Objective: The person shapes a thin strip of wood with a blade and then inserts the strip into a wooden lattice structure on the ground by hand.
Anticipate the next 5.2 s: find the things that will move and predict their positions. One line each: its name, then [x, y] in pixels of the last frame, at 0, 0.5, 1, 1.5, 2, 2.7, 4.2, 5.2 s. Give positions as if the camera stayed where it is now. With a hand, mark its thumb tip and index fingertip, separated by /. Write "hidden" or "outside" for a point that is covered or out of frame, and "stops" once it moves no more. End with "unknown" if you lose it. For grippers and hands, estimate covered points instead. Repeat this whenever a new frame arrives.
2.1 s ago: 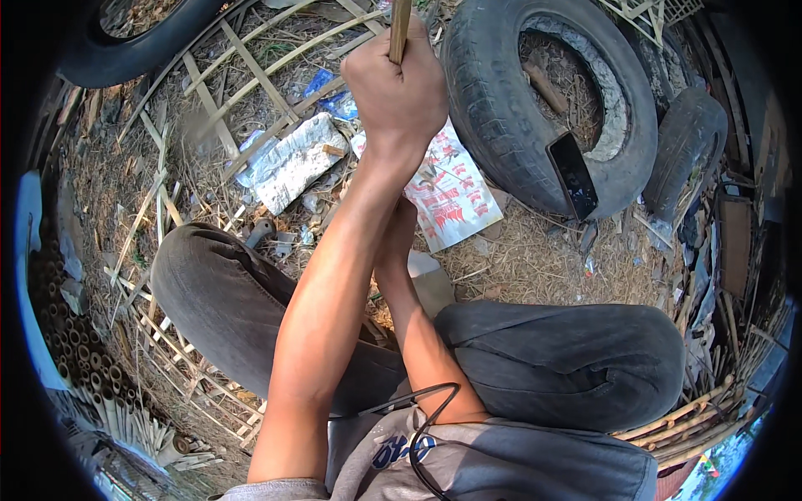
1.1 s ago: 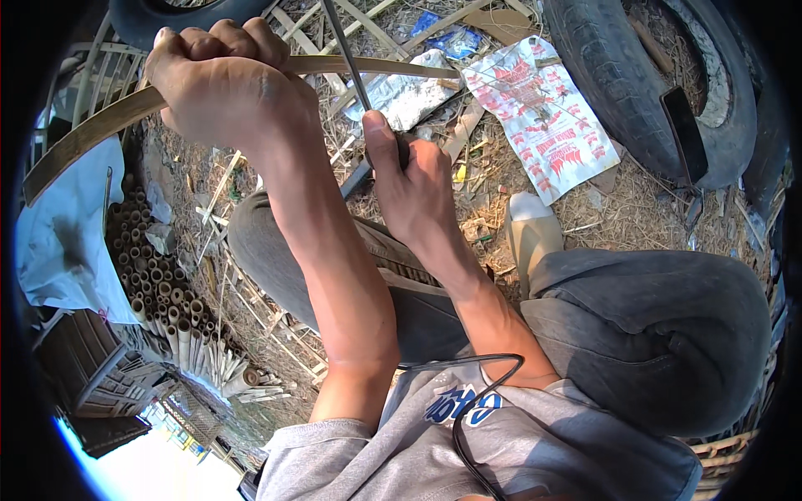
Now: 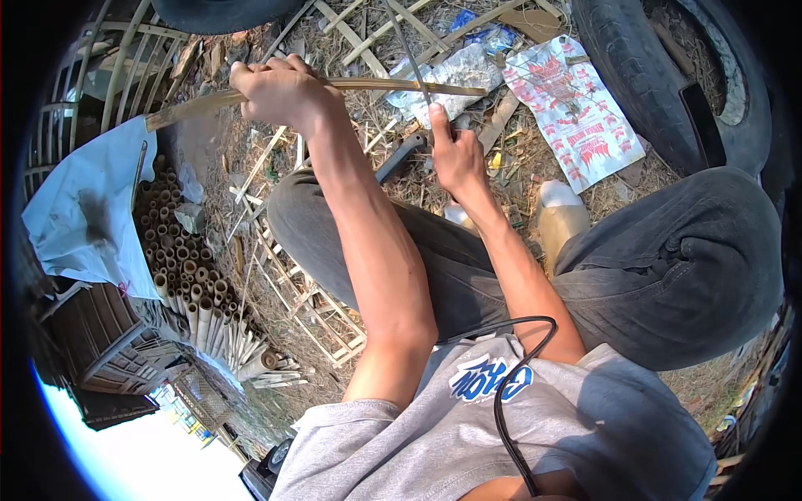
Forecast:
thin bamboo strip: [345, 83] [361, 69] [377, 71] [351, 72] [359, 64] [342, 75] [334, 87] [328, 98]
long knife with dark handle: [421, 80] [393, 68] [367, 81] [391, 84] [392, 83] [368, 81] [345, 77] [339, 90]
left hand: [234, 71]/[257, 81] [241, 44]/[270, 52] [240, 46]/[256, 53] [235, 44]/[247, 51] [246, 37]/[268, 49] [238, 45]/[264, 77] [220, 79]/[254, 86] [232, 102]/[256, 105]
right hand: [434, 105]/[439, 162] [401, 95]/[421, 151] [381, 110]/[404, 163] [400, 115]/[421, 167] [402, 118]/[424, 166] [380, 120]/[395, 166] [368, 120]/[391, 175] [374, 136]/[400, 172]

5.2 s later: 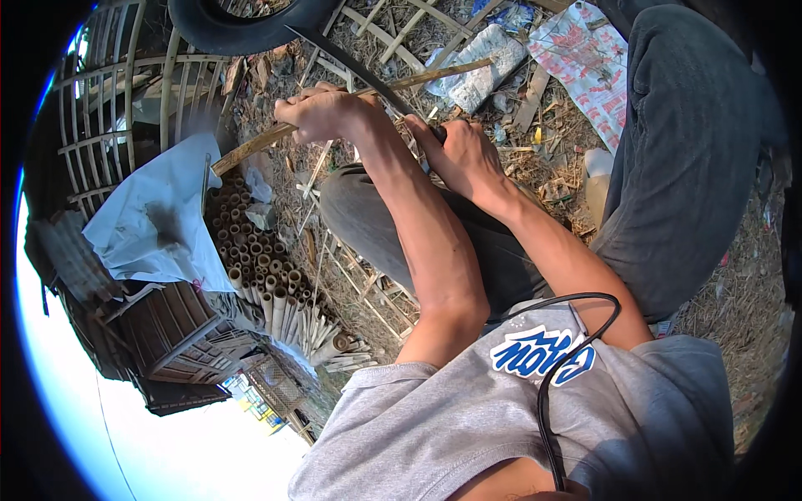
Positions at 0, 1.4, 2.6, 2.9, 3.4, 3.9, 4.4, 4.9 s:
thin bamboo strip: [366, 93] [387, 50] [367, 85] [360, 106] [367, 104] [368, 94] [369, 89] [366, 86]
long knife with dark handle: [376, 84] [391, 48] [401, 86] [388, 99] [384, 80] [384, 83] [444, 67] [439, 68]
left hand: [281, 107]/[303, 107] [278, 47]/[311, 51] [271, 99]/[298, 98] [278, 121]/[305, 128] [280, 124]/[306, 126] [279, 117]/[305, 119] [276, 106]/[303, 106] [274, 104]/[300, 104]
right hand: [412, 121]/[445, 151] [415, 67]/[447, 119] [424, 119]/[460, 151] [414, 133]/[451, 160] [404, 111]/[442, 152] [406, 114]/[447, 145] [457, 87]/[479, 130] [449, 93]/[474, 136]

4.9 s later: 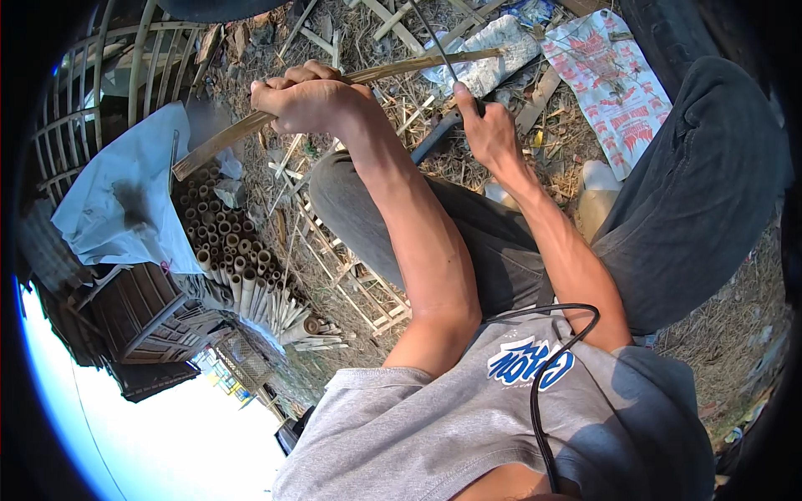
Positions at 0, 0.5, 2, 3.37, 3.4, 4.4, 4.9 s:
thin bamboo strip: [363, 75] [371, 68] [277, 135] [333, 108] [339, 102] [347, 99] [345, 91]
long knife with dark handle: [445, 58] [413, 56] [396, 16] [426, 62] [458, 61] [380, 78] [432, 51]
left hand: [252, 91]/[284, 92] [255, 68]/[301, 79] [153, 152]/[261, 128] [175, 165]/[228, 170] [174, 164]/[227, 169] [165, 158]/[231, 165] [158, 152]/[228, 155]
right hand: [454, 88]/[474, 136] [443, 82]/[465, 133] [458, 55]/[484, 146] [458, 107]/[488, 152] [480, 98]/[501, 149] [399, 113]/[451, 153] [446, 75]/[479, 137]

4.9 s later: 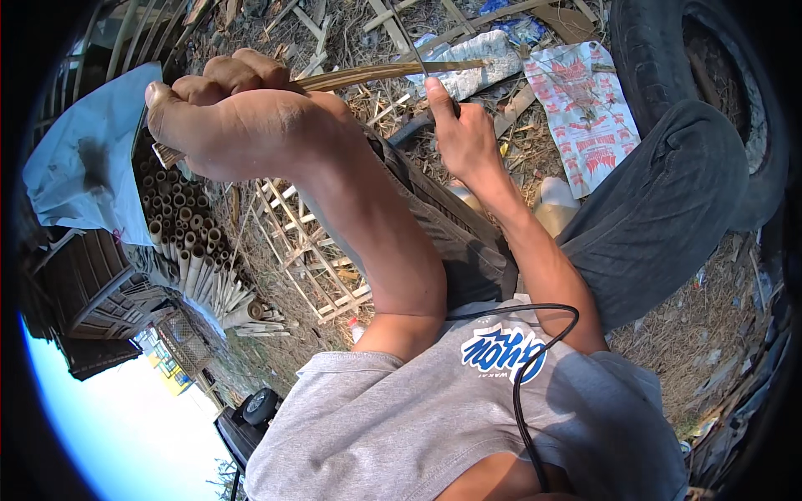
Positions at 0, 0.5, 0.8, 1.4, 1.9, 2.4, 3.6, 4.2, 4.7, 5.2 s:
thin bamboo strip: [338, 79] [333, 81] [343, 73] [362, 63] [357, 58] [333, 92] [346, 82] [348, 77] [333, 75] [341, 82]
long knife with dark handle: [417, 55] [379, 68] [376, 67] [394, 55] [400, 62] [369, 80] [327, 78] [423, 59] [365, 76] [320, 92]
left hand: [147, 107]/[214, 122] [145, 104]/[209, 114] [148, 87]/[215, 109] [168, 56]/[232, 82] [156, 68]/[201, 94] [154, 137]/[200, 149] [150, 107]/[207, 139] [147, 93]/[204, 122] [142, 103]/[197, 128] [147, 114]/[198, 140]
right hand: [426, 79]/[445, 142] [391, 97]/[424, 144] [385, 103]/[423, 157] [404, 83]/[439, 146] [411, 93]/[436, 150] [385, 116]/[414, 158] [346, 120]/[396, 165] [430, 86]/[446, 145] [377, 120]/[421, 158] [340, 136]/[388, 171]

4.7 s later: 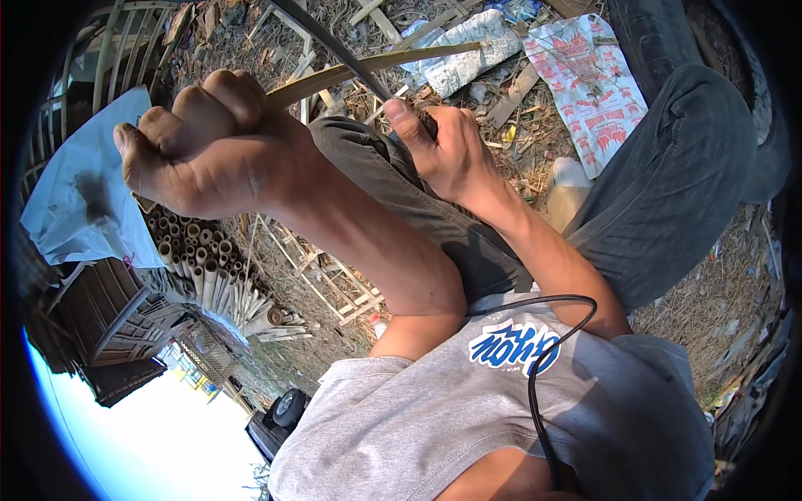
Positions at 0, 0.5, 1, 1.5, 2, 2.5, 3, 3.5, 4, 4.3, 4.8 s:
thin bamboo strip: [326, 79] [336, 84] [334, 86] [332, 83] [341, 77] [326, 84] [324, 87] [355, 66] [353, 69] [344, 65] [343, 67]
long knife with dark handle: [361, 71] [314, 97] [371, 63] [380, 57] [450, 54] [362, 72] [358, 87] [431, 57] [472, 51] [435, 52] [452, 53]
left hand: [117, 149]/[183, 161] [126, 156]/[187, 172] [136, 165]/[195, 171] [131, 167]/[187, 176] [125, 159]/[188, 165] [131, 164]/[190, 172] [126, 151]/[187, 162] [114, 145]/[197, 160] [124, 142]/[185, 154] [117, 143]/[188, 158] [126, 156]/[188, 168]
right hand: [380, 118]/[432, 153] [343, 143]/[399, 171] [387, 105]/[426, 154] [404, 93]/[439, 154] [457, 74]/[463, 135] [379, 118]/[417, 162] [396, 138]/[433, 170] [447, 90]/[468, 144] [479, 77]/[479, 132] [456, 77]/[493, 143] [466, 78]/[485, 135]

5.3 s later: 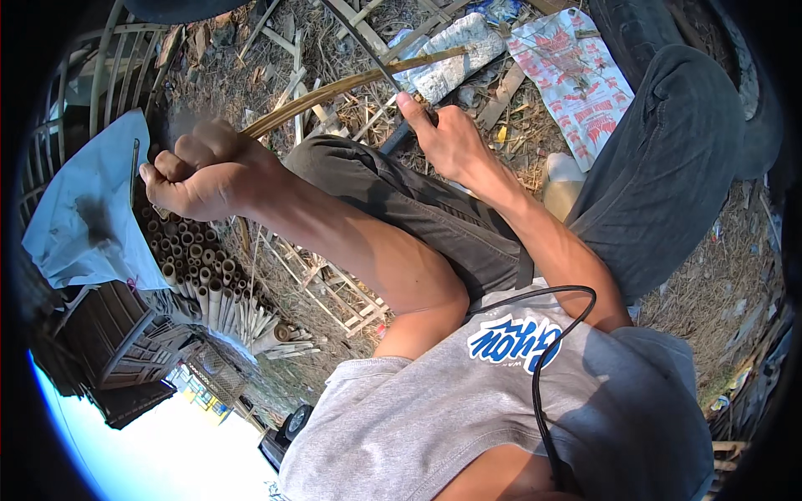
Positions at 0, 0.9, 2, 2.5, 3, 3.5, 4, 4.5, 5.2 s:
thin bamboo strip: [323, 93] [318, 95] [314, 101] [302, 112] [305, 96] [307, 107] [312, 108] [329, 100] [349, 83]
long knife with dark handle: [381, 66] [373, 71] [397, 78] [356, 100] [345, 80] [345, 81] [354, 74] [358, 70] [399, 57]
left hand: [141, 173]/[185, 183] [130, 198]/[187, 196] [147, 183]/[186, 179] [146, 194]/[192, 171] [146, 176]/[181, 160] [147, 187]/[195, 173] [144, 193]/[185, 183] [149, 190]/[184, 185] [134, 169]/[173, 174]
right hand: [399, 101]/[441, 151] [405, 95]/[452, 147] [429, 121]/[462, 161] [384, 139]/[428, 193] [372, 108]/[403, 161] [366, 115]/[412, 155] [380, 107]/[423, 152] [379, 110]/[416, 156] [418, 93]/[442, 140]

